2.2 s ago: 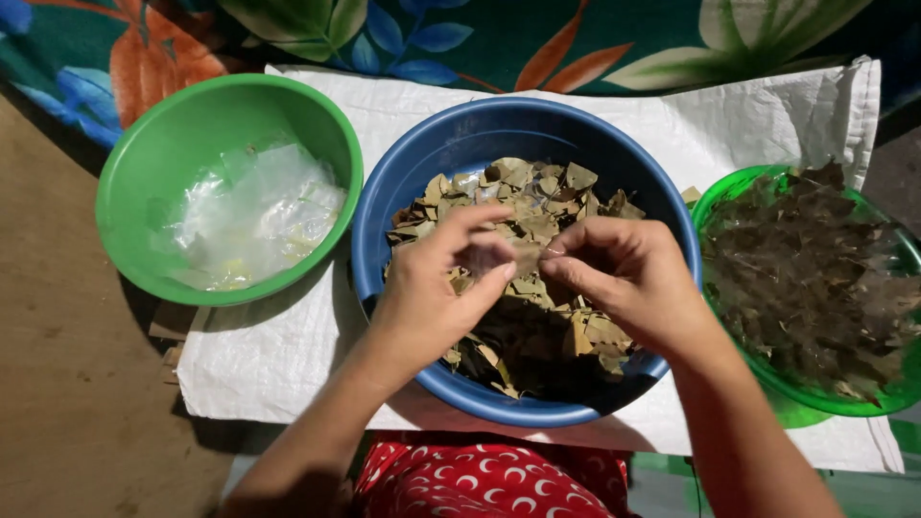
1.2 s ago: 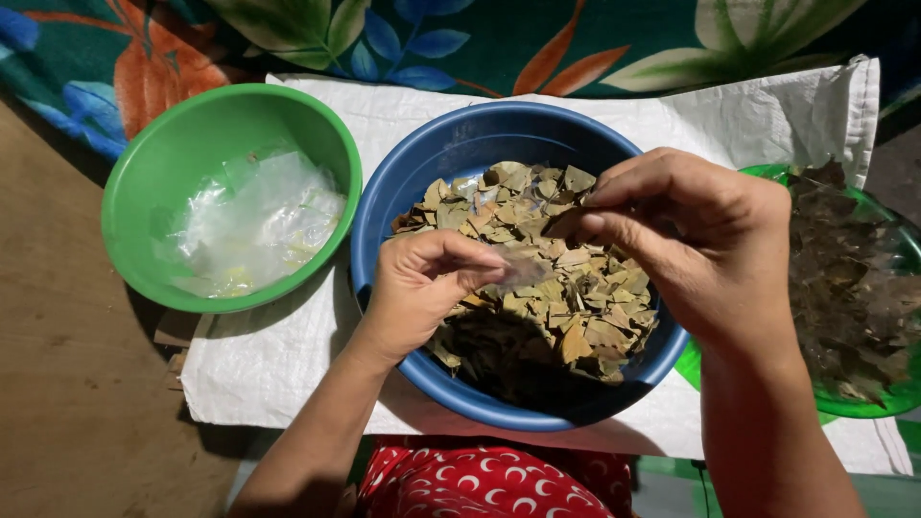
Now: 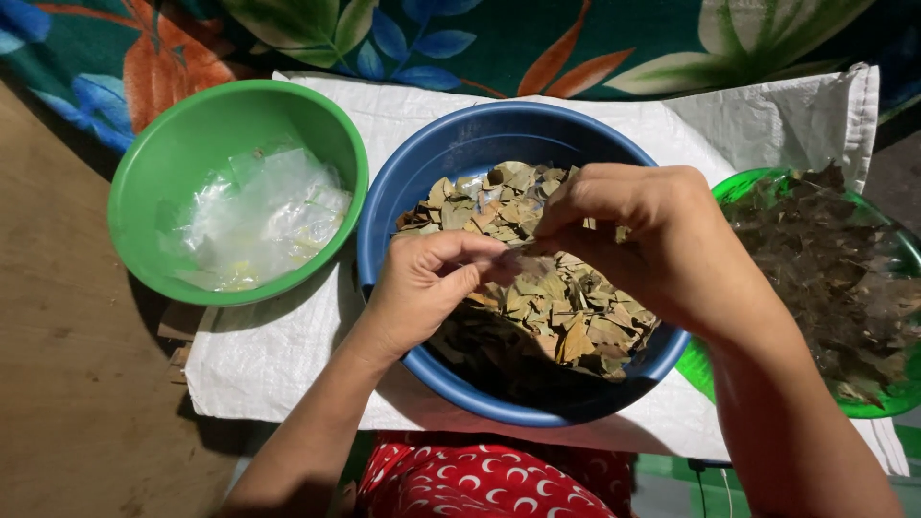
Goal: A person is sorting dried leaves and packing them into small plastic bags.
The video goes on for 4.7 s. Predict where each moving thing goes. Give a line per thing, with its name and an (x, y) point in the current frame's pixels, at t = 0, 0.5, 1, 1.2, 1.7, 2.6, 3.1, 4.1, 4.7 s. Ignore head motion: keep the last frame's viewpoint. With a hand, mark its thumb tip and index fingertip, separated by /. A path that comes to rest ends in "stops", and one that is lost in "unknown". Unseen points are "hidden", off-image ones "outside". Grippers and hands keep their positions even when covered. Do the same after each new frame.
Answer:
small clear plastic bag: (518, 265) (516, 268) (504, 263) (500, 264) (486, 245) (506, 271) (513, 274) (504, 265) (490, 264)
dried leaf piece: hidden hidden hidden hidden hidden (572, 263) (600, 273) (569, 257) (547, 248)
left hand: (480, 271)/(505, 249) (496, 276)/(504, 247) (496, 266)/(494, 231) (517, 274)/(499, 218) (476, 248)/(472, 222) (478, 270)/(484, 237) (489, 273)/(491, 239) (476, 256)/(480, 244) (468, 256)/(473, 246)
right hand: (552, 250)/(545, 243) (540, 274)/(530, 244) (543, 267)/(539, 257) (529, 288)/(533, 286) (551, 261)/(549, 256) (578, 272)/(560, 278) (572, 288)/(570, 283) (597, 258)/(573, 250) (559, 256)/(552, 235)

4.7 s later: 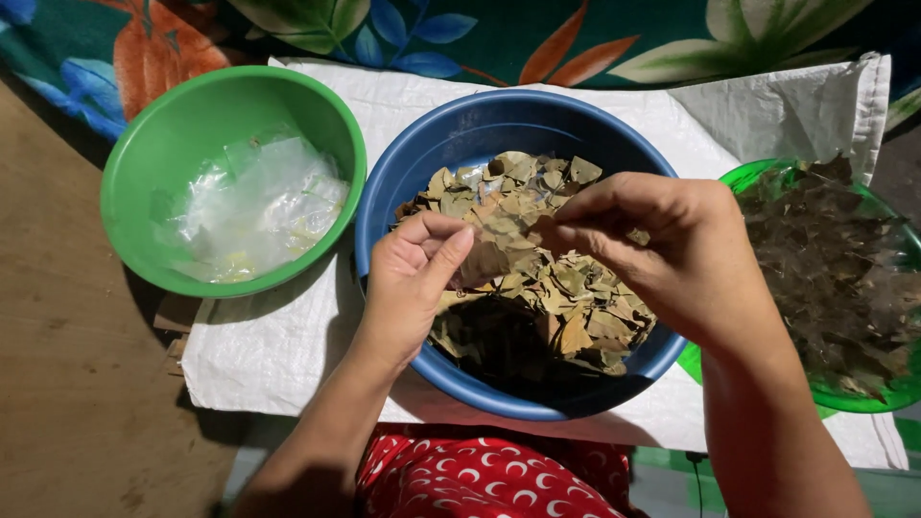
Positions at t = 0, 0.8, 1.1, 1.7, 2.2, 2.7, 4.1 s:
small clear plastic bag: (492, 250) (500, 254) (497, 258) (501, 257) (495, 252) (492, 254) (514, 260)
dried leaf piece: (551, 233) (517, 241) hidden hidden hidden hidden hidden
dried leaf piece: hidden hidden hidden (576, 235) (560, 229) (561, 242) (528, 254)
left hand: (470, 242)/(474, 232) (490, 257)/(493, 229) (473, 252)/(475, 231) (479, 255)/(476, 211) (469, 241)/(473, 231) (468, 242)/(469, 232) (502, 252)/(501, 246)
right hand: (563, 241)/(556, 220) (527, 251)/(534, 224) (574, 271)/(555, 244) (595, 246)/(602, 211) (577, 235)/(572, 203) (586, 250)/(575, 218) (526, 278)/(517, 260)

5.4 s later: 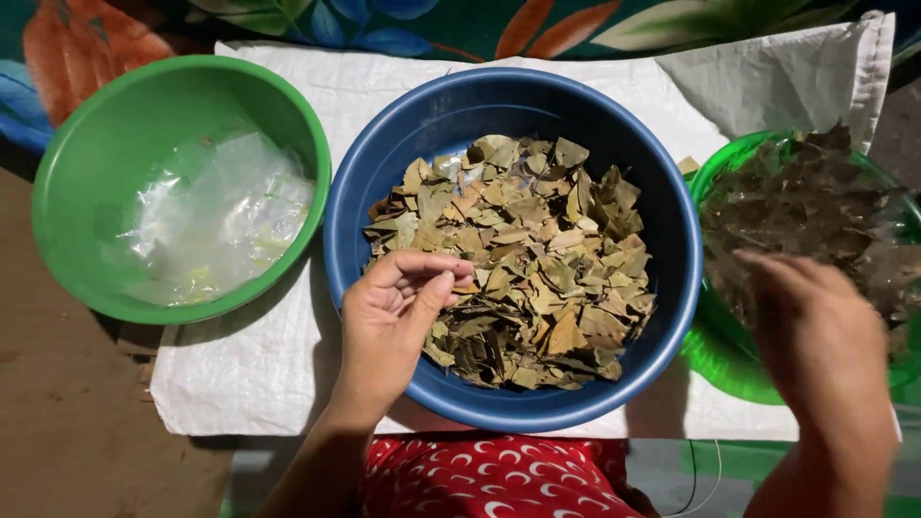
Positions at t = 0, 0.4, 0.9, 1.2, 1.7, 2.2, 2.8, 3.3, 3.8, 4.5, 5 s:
small clear plastic bag: hidden hidden hidden hidden hidden hidden hidden (194, 106) (167, 55) (434, 221) (464, 239)
left hand: (451, 286)/(454, 264) (452, 276)/(458, 268) (452, 275)/(458, 267) (449, 282)/(452, 263) (451, 282)/(454, 265) (213, 157)/(217, 136) (199, 160)/(215, 156) (156, 98)/(168, 102) (170, 83)/(167, 77) (430, 224)/(439, 242) (456, 259)/(468, 257)
right hand: (755, 289)/(747, 259) (544, 314)/(530, 251) (541, 278)/(536, 272) (570, 313)/(537, 243) (535, 342)/(515, 318) (547, 357)/(536, 298) (546, 334)/(537, 322) (557, 313)/(542, 274) (565, 290)/(556, 263) (474, 334)/(478, 324) (563, 226)/(567, 206)

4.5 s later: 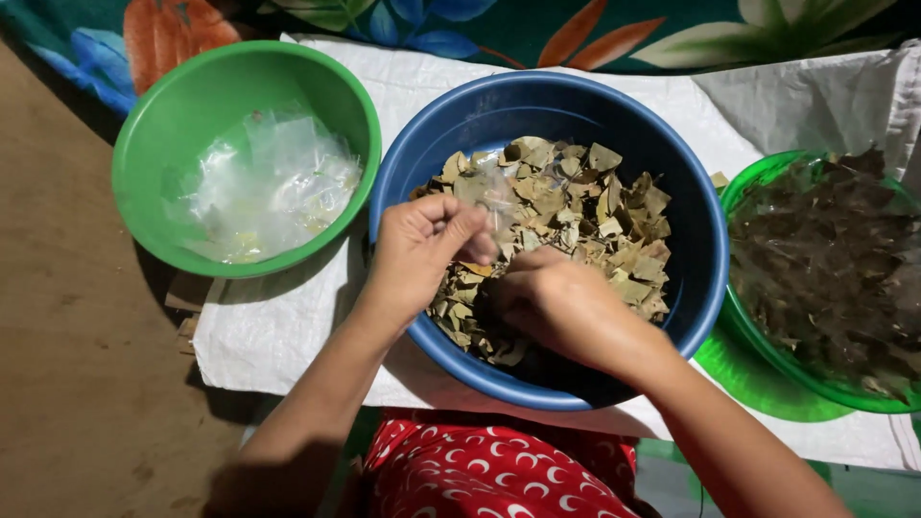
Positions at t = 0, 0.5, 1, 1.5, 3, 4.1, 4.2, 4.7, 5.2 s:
small clear plastic bag: (486, 206) (514, 226) (534, 257) (537, 256) (541, 254) (495, 242) (502, 247) stops
dried leaf piece: hidden (612, 219) (597, 196) (581, 201) (552, 250) (487, 234) (489, 240) (487, 234) (493, 246)
dried leaf piece: hidden hidden hidden hidden hidden (558, 260) (573, 250) (567, 217) (534, 212)
left hand: (482, 208)/(488, 226) (505, 243)/(516, 243) (502, 267)/(523, 258) (509, 269)/(529, 252) (534, 287)/(526, 208) (485, 246)/(480, 196) (486, 254)/(487, 216) (477, 244)/(480, 243) (475, 242)/(489, 259)
right hand: (509, 322)/(514, 312) (618, 217)/(624, 198) (615, 196)/(625, 171) (607, 203)/(630, 190) (577, 255)/(592, 209) (586, 267)/(573, 257) (604, 261)/(587, 246) (584, 229)/(595, 210) (547, 221)/(555, 204)

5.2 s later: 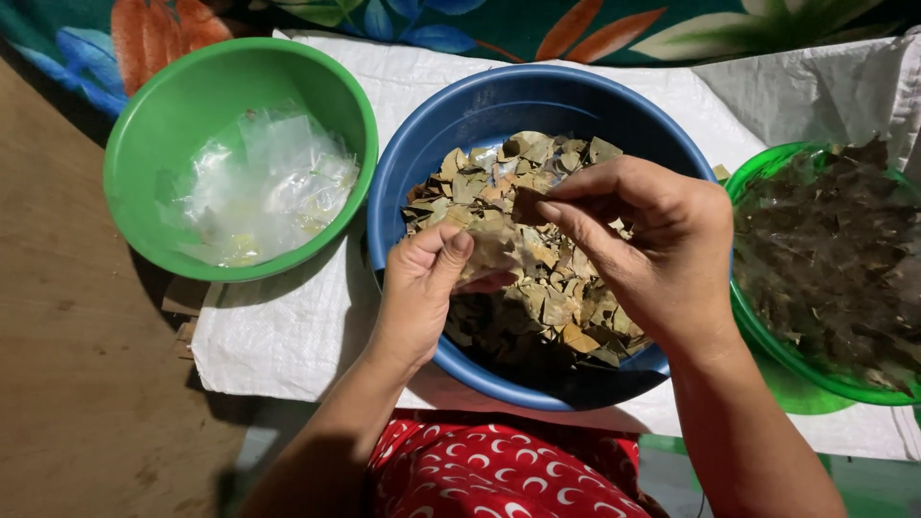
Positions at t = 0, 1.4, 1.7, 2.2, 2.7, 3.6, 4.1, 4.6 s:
small clear plastic bag: (492, 248) (497, 249) (490, 237) (487, 239) (486, 243) (499, 251) (514, 264) (513, 262)
dried leaf piece: (530, 207) (507, 246) hidden hidden hidden hidden hidden hidden
dried leaf piece: hidden hidden hidden hidden hidden (563, 214) (540, 253) (556, 236)
left hand: (470, 238)/(485, 255) (510, 271)/(501, 211) (490, 254)/(488, 223) (478, 238)/(486, 234) (481, 240)/(488, 234) (481, 246)/(504, 236) (494, 264)/(516, 247) (500, 276)/(509, 258)
right hand: (543, 216)/(552, 199) (529, 254)/(527, 247) (593, 245)/(577, 221) (574, 315)/(566, 311) (536, 358)/(529, 334) (569, 238)/(567, 200) (558, 265)/(558, 258) (572, 250)/(566, 248)

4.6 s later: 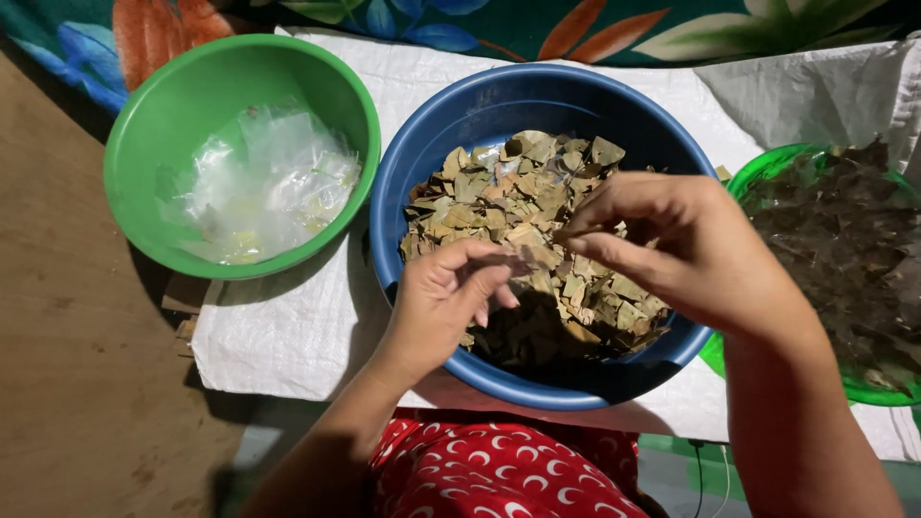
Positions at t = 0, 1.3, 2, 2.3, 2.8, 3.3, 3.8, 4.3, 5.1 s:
small clear plastic bag: (518, 262) (522, 271) (520, 273) (518, 270) (513, 249) (529, 273) (532, 274) (528, 277) (524, 274)
dried leaf piece: (563, 236) (537, 262) (524, 266) hidden hidden hidden hidden hidden hidden
dried leaf piece: hidden hidden hidden hidden (560, 275) (563, 251) (585, 239) (541, 262) (533, 268)
left hand: (505, 276)/(514, 258) (518, 286)/(529, 257) (520, 285)/(528, 257) (506, 278)/(514, 263) (493, 256)/(503, 225) (512, 280)/(523, 253) (511, 281)/(523, 260) (517, 284)/(530, 261) (526, 287)/(525, 250)
right hand: (578, 250)/(572, 248) (556, 270)/(542, 267) (540, 264)/(551, 255) (574, 254)/(563, 237) (578, 287)/(565, 277) (593, 262)/(580, 250) (612, 258)/(596, 241) (561, 262)/(553, 262) (563, 275)/(563, 268)

